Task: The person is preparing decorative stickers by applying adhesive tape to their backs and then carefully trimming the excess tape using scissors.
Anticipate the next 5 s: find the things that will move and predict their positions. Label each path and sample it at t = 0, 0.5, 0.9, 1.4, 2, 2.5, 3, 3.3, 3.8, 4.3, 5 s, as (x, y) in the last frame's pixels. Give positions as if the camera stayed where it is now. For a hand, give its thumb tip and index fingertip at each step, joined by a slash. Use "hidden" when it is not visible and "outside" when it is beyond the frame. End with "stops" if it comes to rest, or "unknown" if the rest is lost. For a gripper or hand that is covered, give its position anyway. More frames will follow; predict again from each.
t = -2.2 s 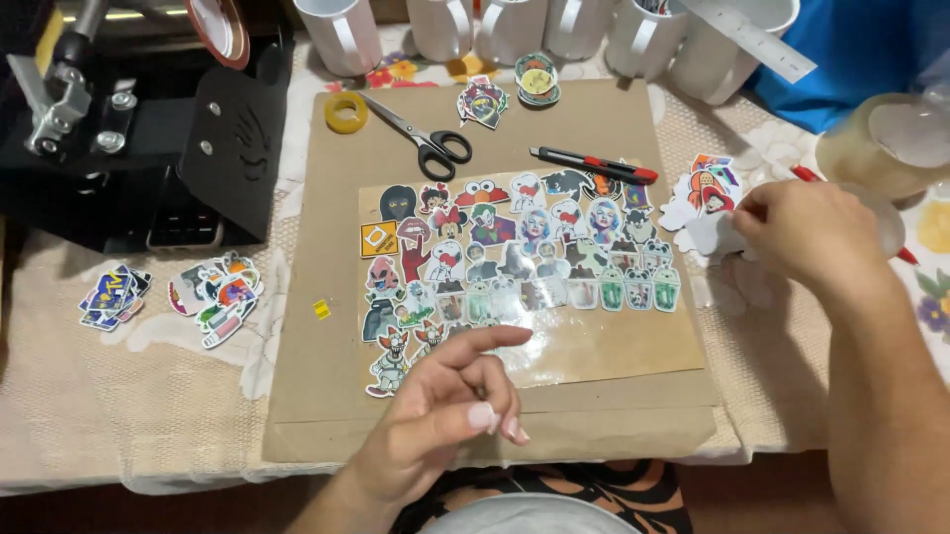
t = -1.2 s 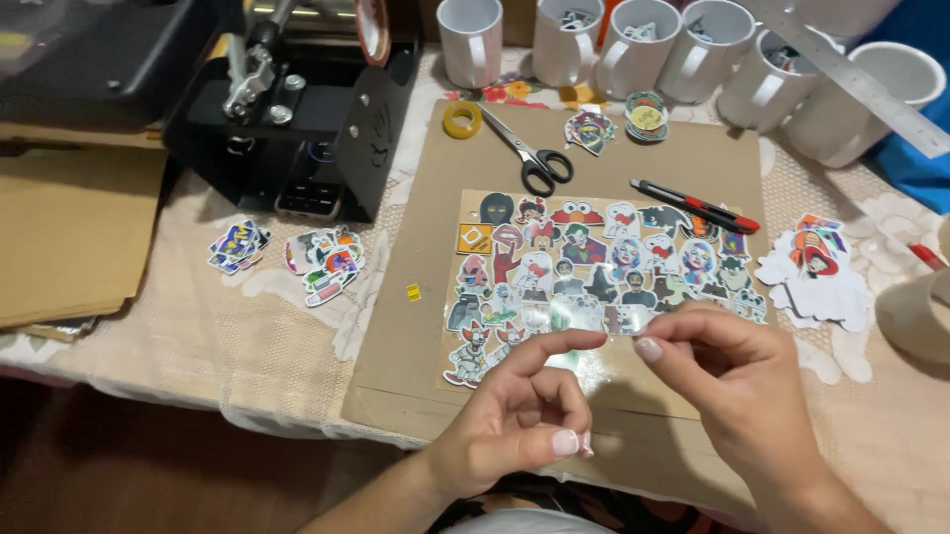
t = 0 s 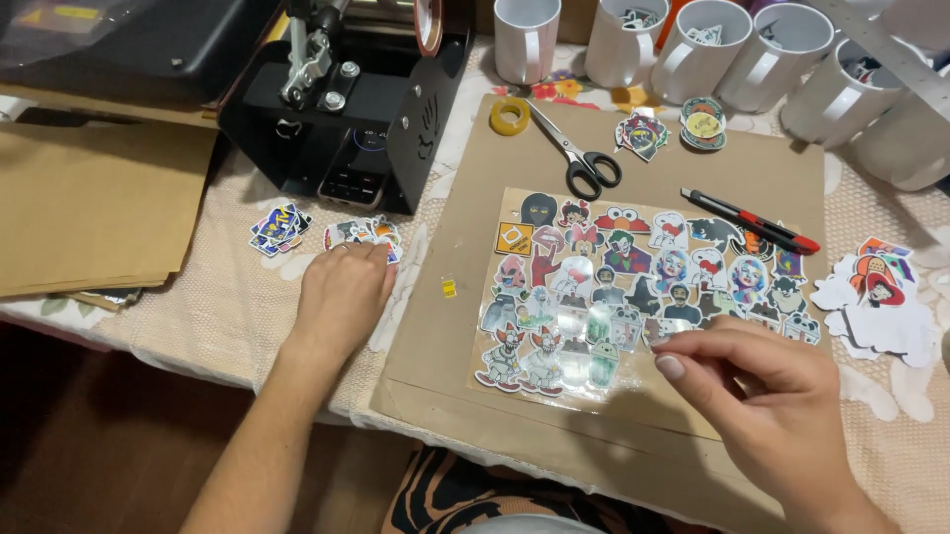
green sticker with white back: hidden hidden hidden (434, 316) (418, 299) stops
small pink sticker with white back: hidden hidden hidden (417, 299) (417, 271) stops
purple and orange sticker with white back: (377, 247) (374, 244) (371, 243) (437, 284) (534, 344) (548, 353) (550, 349) (554, 355) (577, 366) (707, 337) (874, 298)
left hand: (390, 266)/(380, 261) (366, 238)/(363, 223) (368, 250)/(342, 223) (419, 357)/(432, 339) (525, 354)/(530, 319) (546, 371)/(554, 333) (551, 372)/(550, 338) (550, 377)/(547, 341) (593, 377)/(575, 350) (567, 376)/(574, 363) (478, 364)/(492, 359)
right hand: (666, 361)/(660, 352) (654, 361)/(648, 355) (633, 360)/(625, 357) (622, 367)/(613, 367) (565, 361)/(564, 372) (571, 362)/(563, 362) (566, 362)/(569, 365) (571, 353)/(602, 333) (617, 371)/(617, 379) (932, 304)/(932, 344) (609, 215)/(608, 203)

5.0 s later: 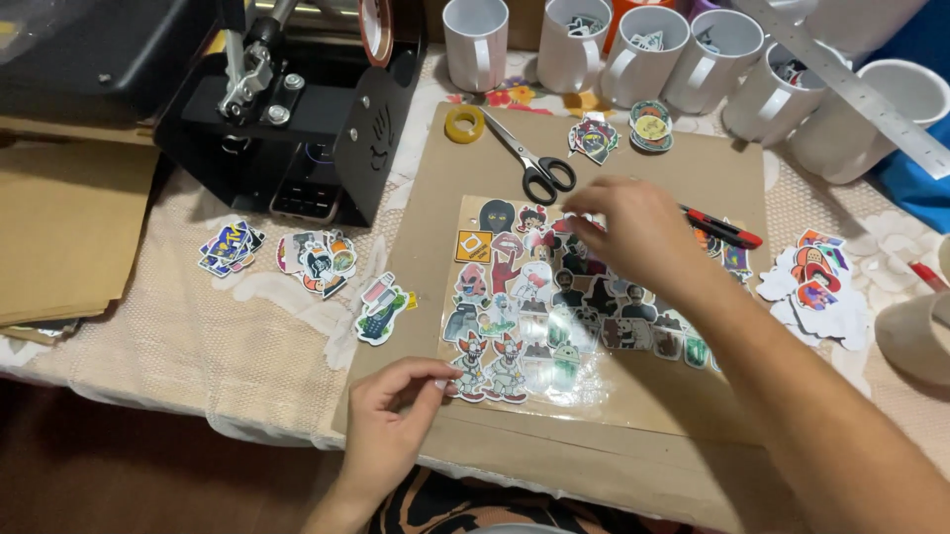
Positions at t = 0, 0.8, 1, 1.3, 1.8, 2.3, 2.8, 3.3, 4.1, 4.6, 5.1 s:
yellowish tape roll: (463, 123) (462, 101) (480, 80) (561, 258) (604, 368) (601, 375) (561, 352) (498, 323) (485, 299) (533, 337) (587, 310)
black-handled scissors: (530, 165) (530, 165) (530, 165) (530, 165) (530, 165) (530, 165) (530, 165) (522, 164) (588, 249) (571, 354) (628, 346)
left hand: (441, 380)/(456, 374) (399, 372)/(410, 362) (425, 340)/(432, 317) (465, 284)/(493, 268) (566, 331)/(606, 315) (577, 359)/(582, 345) (529, 318)/(541, 314) (487, 269)/(497, 268) (482, 237)/(492, 241) (526, 267)/(535, 273) (593, 269)/(589, 272)
right hand: (565, 223)/(564, 211) (455, 89)/(458, 107) (495, 81)/(483, 84) (590, 295)/(569, 277) (636, 381)/(617, 372) (634, 374)/(607, 371) (576, 387)/(572, 360) (544, 186)/(531, 164) (539, 301)/(562, 252) (523, 379)/(549, 354) (573, 387)/(597, 346)

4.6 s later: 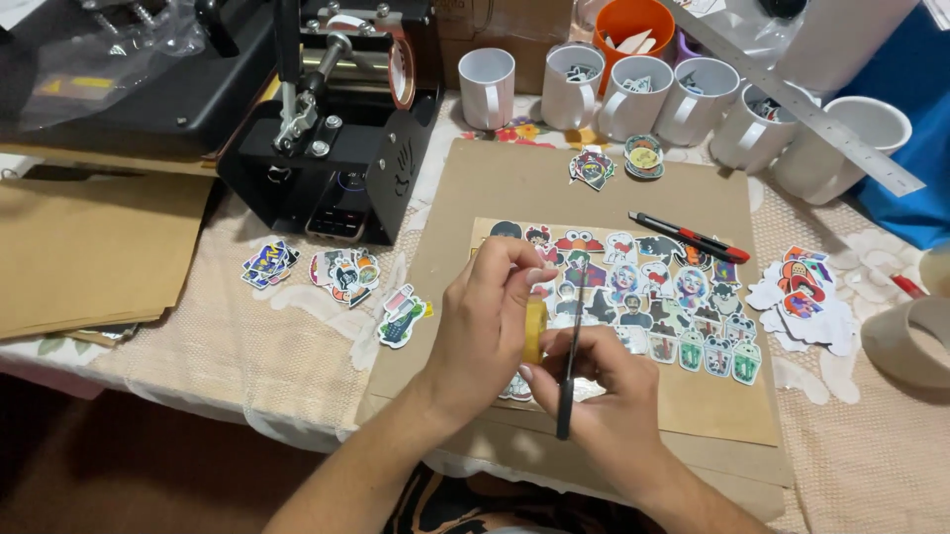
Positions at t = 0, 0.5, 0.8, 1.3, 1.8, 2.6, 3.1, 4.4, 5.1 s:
yellowish tape roll: (534, 332) (578, 304) (561, 316) (566, 300) (533, 228) (486, 182) (503, 184) stops
black-handled scissors: (572, 356) (623, 349) (682, 373) (685, 352) (619, 258) (538, 188) (577, 177) (693, 305) (728, 328)
left hand: (527, 269)/(535, 274) (575, 259)/(573, 264) (594, 241)/(591, 248) (595, 226)/(592, 236) (547, 159)/(543, 165) (496, 123)/(490, 127) (492, 145)/(499, 140) (542, 333)/(526, 251) (589, 331)/(583, 328)
right hand: (528, 373)/(550, 351) (571, 381)/(592, 345) (643, 434)/(673, 395) (666, 419)/(707, 381) (608, 314)/(635, 278) (534, 224)/(557, 204) (546, 198)/(560, 181) (614, 332)/(667, 335) (649, 356)/(685, 350)

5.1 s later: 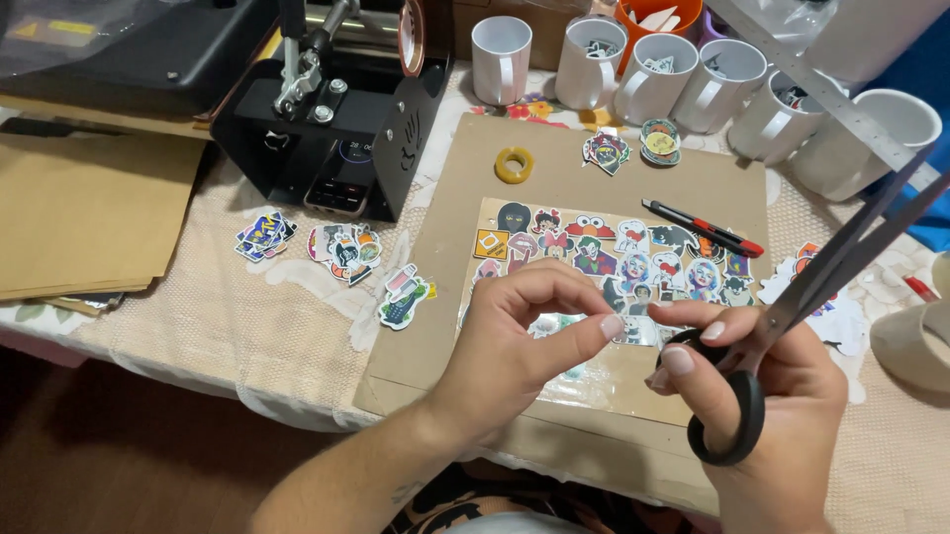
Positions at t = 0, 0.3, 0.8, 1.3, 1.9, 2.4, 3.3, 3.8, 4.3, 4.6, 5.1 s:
black-handled scissors: (769, 329) (697, 428) (693, 454) (683, 440) (655, 408) (601, 388) (539, 200) stops
green sticker with white back: (402, 303) (402, 303) (402, 303) (402, 303) (402, 303) (402, 303) (402, 303) (397, 283) (473, 299) (492, 312) (522, 341)
small pink sticker with white back: (399, 279) (399, 279) (399, 279) (399, 279) (399, 279) (399, 279) (399, 279) hidden hidden hidden (433, 308)
left hand: (615, 325)/(608, 322) (611, 337)/(613, 331) (624, 352)/(629, 355) (613, 344)/(614, 348) (568, 326)/(532, 202) (484, 284)/(403, 165) (351, 335)/(268, 274) (363, 337)/(288, 265) (446, 304)/(362, 212) (460, 315)/(380, 218) (418, 308)/(341, 222)
right hand: (673, 353)/(712, 349) (638, 488)/(667, 456) (653, 518)/(680, 490) (644, 488)/(674, 467) (663, 405)/(682, 399) (611, 406)/(617, 378) (401, 320)/(433, 309) (423, 271)/(422, 276) (505, 273)/(496, 287) (515, 290)/(505, 300) (557, 321)/(546, 319)

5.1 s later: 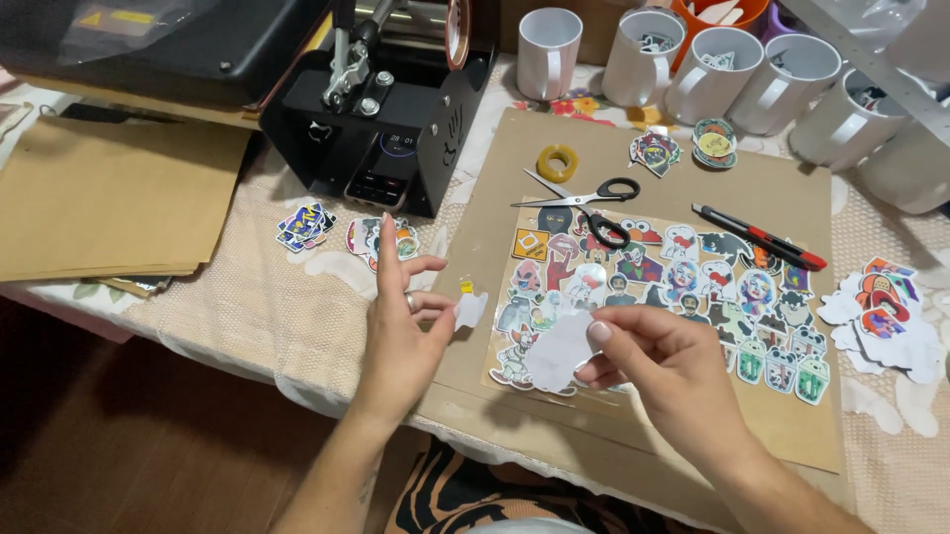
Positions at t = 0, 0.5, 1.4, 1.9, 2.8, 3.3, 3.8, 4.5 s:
green sticker with white back: (561, 350) (573, 372) (612, 386) (633, 395) (648, 393) (647, 394) (639, 396) (636, 391)
small pink sticker with white back: (469, 310) (452, 288) stops
left hand: (454, 309)/(381, 219) (551, 358)/(461, 240) (578, 377)/(439, 259) (600, 392)/(463, 265) (615, 400)/(474, 275) (620, 408)/(482, 280) (610, 401)/(470, 281) (603, 392)/(463, 278)
right hand: (599, 331)/(586, 327) (604, 357)/(598, 339) (606, 476)/(628, 472) (600, 437)/(632, 413) (617, 416)/(631, 410) (647, 437)/(644, 421) (642, 428)/(647, 425) (625, 462)/(637, 468)

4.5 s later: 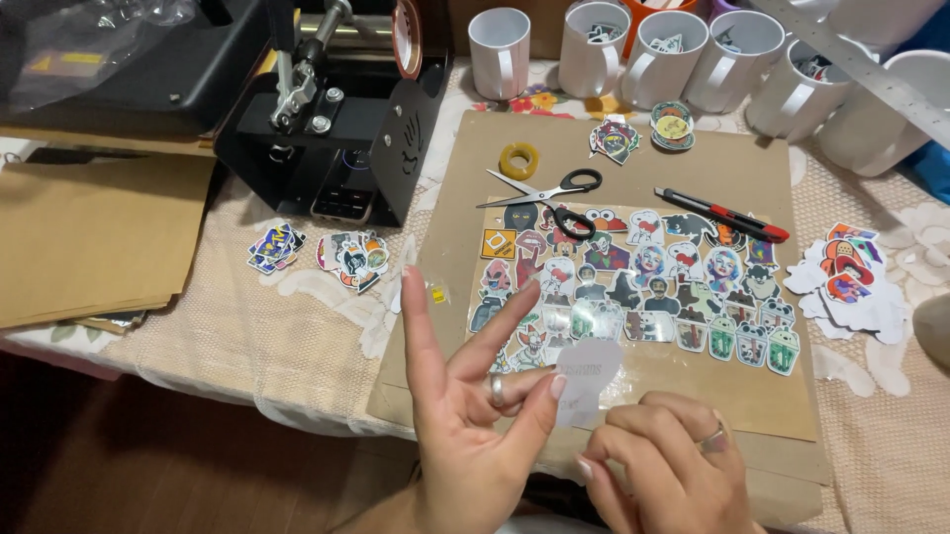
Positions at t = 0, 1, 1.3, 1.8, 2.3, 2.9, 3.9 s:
red and black utility knife: (723, 215) (723, 215) (723, 215) (723, 215) (723, 215) (730, 171) (680, 401)
green sticker with white back: (585, 380) (598, 388) (602, 393) (607, 384) (592, 382) (580, 345) (610, 359)
left hand: (556, 384)/(409, 285) (569, 397)/(424, 292) (572, 400)/(426, 294) (582, 403)/(436, 296) (559, 378)/(422, 265) (552, 346)/(410, 246) (579, 369)/(437, 263)
right hand: (590, 451)/(604, 456) (610, 426)/(615, 425) (614, 436)/(615, 434) (607, 423)/(605, 410) (724, 262)/(719, 262) (752, 188)/(732, 193) (693, 404)/(701, 383)

